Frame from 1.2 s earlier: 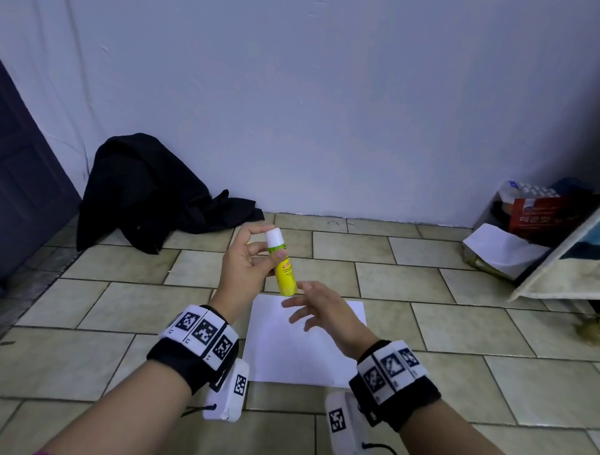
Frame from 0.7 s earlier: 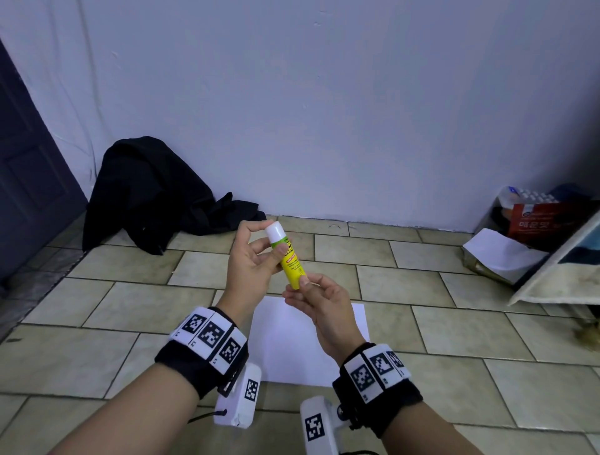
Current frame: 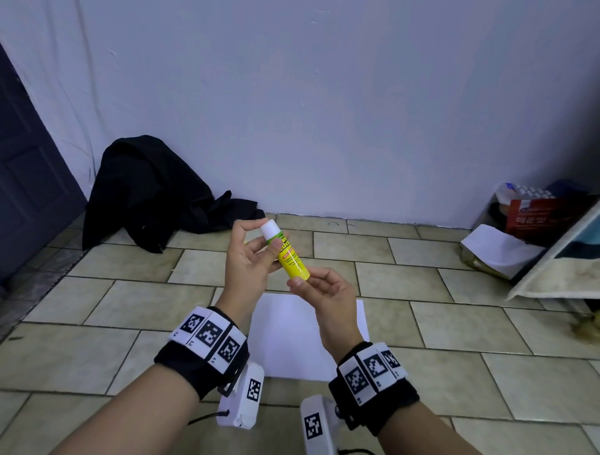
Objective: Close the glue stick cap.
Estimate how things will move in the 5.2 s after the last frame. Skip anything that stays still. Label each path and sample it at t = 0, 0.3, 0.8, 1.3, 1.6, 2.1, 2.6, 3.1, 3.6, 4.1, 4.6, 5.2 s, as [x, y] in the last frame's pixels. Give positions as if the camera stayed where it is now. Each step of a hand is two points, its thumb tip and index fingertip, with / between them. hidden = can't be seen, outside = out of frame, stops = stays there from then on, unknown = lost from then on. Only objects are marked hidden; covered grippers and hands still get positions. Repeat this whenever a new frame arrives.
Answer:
yellow glue stick: [286, 251] [284, 255] [282, 258] [272, 251] [269, 270] [246, 281] [255, 275] [287, 260] [296, 260] [301, 252] [299, 260] [299, 263]
yellow glue stick cap: hidden [247, 244] [247, 244] [247, 244] [247, 244] [247, 244] [281, 253] [318, 237] [326, 250] [333, 244] [331, 254] [330, 256]
left hand: [279, 239]/[268, 225] [279, 241]/[267, 228] [276, 243]/[265, 230] [265, 238]/[257, 224] [271, 248]/[281, 255] [243, 266]/[241, 283] [256, 262]/[253, 278] [293, 263]/[296, 252] [304, 267]/[308, 250] [313, 263]/[320, 243] [312, 275]/[317, 250] [308, 278]/[307, 260]
right hand: [295, 281]/[302, 274] [306, 273]/[293, 278] [302, 275]/[292, 279] [293, 265]/[291, 270] [302, 269]/[303, 268] [270, 264]/[247, 238] [282, 255]/[276, 250] [323, 245]/[313, 236] [326, 244]/[325, 256] [329, 233]/[336, 260] [325, 237]/[335, 269] [323, 243]/[332, 274]

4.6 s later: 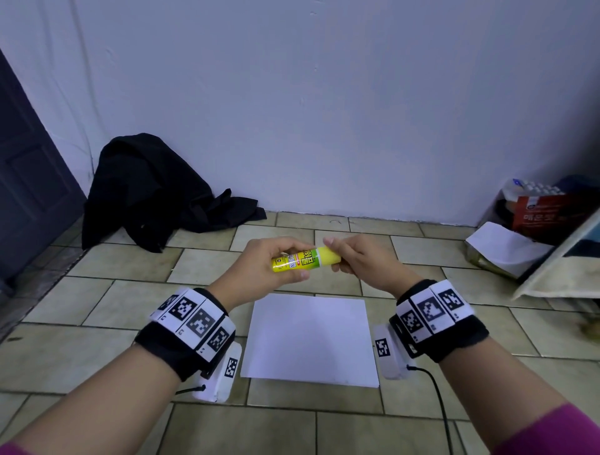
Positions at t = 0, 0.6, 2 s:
left hand: [312, 275]/[316, 250] [307, 279]/[306, 260] [313, 267]/[311, 250]
right hand: [324, 236]/[335, 270] [323, 242]/[332, 274] [328, 245]/[331, 258]

